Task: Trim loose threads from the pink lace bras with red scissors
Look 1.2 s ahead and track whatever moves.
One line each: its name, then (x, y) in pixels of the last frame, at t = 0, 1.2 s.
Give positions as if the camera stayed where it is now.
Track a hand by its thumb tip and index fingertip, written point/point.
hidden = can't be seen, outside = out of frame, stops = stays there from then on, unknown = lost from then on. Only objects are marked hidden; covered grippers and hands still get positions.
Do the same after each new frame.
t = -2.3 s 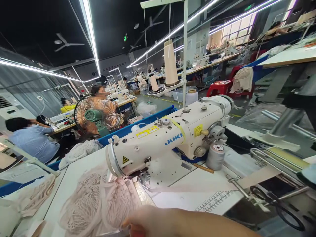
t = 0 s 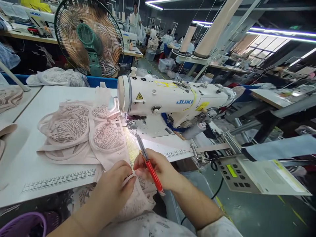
red and orange handled scissors: (149, 165) (146, 170)
pink lace bra: (132, 201) (126, 200)
left hand: (131, 176)/(130, 185) (132, 178)/(118, 185)

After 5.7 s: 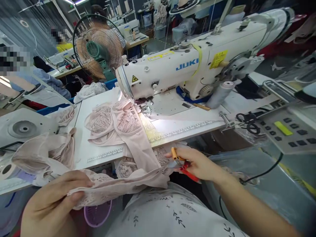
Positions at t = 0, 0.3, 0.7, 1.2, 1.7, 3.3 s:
red and orange handled scissors: (180, 167) (144, 181) (143, 166) (173, 130) (176, 128) (176, 128)
pink lace bra: (118, 186) (111, 186) (118, 168) (129, 161) (115, 166) (122, 172)
right hand: (174, 167)/(167, 162) (143, 188)/(140, 179) (143, 173)/(142, 165) (178, 127)/(173, 125) (129, 165)/(125, 167) (139, 180)/(146, 181)

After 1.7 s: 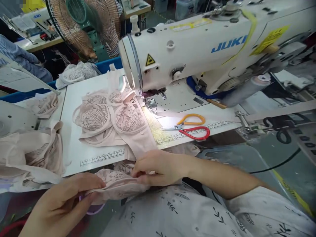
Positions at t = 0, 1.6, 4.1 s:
pink lace bra: (118, 185) (126, 188) (120, 182)
left hand: (95, 194)/(102, 187) (109, 222)/(117, 223) unknown
right hand: (136, 181)/(131, 181) (148, 197)/(155, 195) (142, 192)/(138, 189)

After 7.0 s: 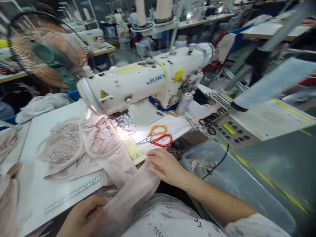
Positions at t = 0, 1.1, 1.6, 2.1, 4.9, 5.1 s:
pink lace bra: (131, 196) outside outside (141, 203) outside outside
right hand: (145, 172)/(144, 168) outside outside (170, 171)/(166, 166) (124, 214)/(123, 213) (119, 216)/(118, 217)

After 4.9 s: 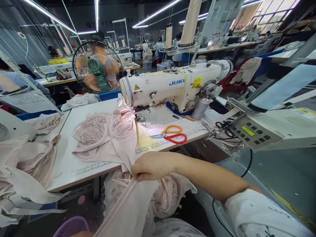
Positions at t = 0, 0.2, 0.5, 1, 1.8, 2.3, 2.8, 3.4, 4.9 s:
red and orange handled scissors: (170, 135) (170, 135) (170, 135) (170, 135) (170, 135) (168, 136) (170, 196) (158, 202) (209, 175)
pink lace bra: (133, 207) (134, 205) (142, 200) (141, 200) (142, 200) (142, 194) (134, 211) (131, 213) (156, 210)
right hand: (139, 182)/(137, 183) (134, 182)/(133, 184) (131, 184)/(133, 184) (128, 173)/(134, 172) (132, 178)/(136, 178) (178, 134)/(171, 134) (174, 203)/(176, 198) (160, 208)/(161, 205) (192, 176)/(193, 174)

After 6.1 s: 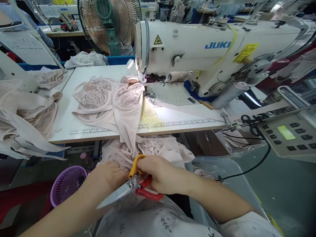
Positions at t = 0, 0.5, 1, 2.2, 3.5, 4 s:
red and orange handled scissors: (135, 184) (148, 177) (172, 179) hidden (168, 161) (165, 168)
pink lace bra: (123, 197) (123, 192) (142, 191) (142, 180) (144, 181) (140, 187)
left hand: (124, 181)/(122, 191) (98, 181)/(101, 172) (127, 168)/(124, 147) (144, 157)/(140, 164) (138, 159)/(129, 165) (137, 165)/(136, 170)
right hand: (147, 182)/(147, 182) (150, 182)/(154, 177) (161, 185)/(166, 181) unknown

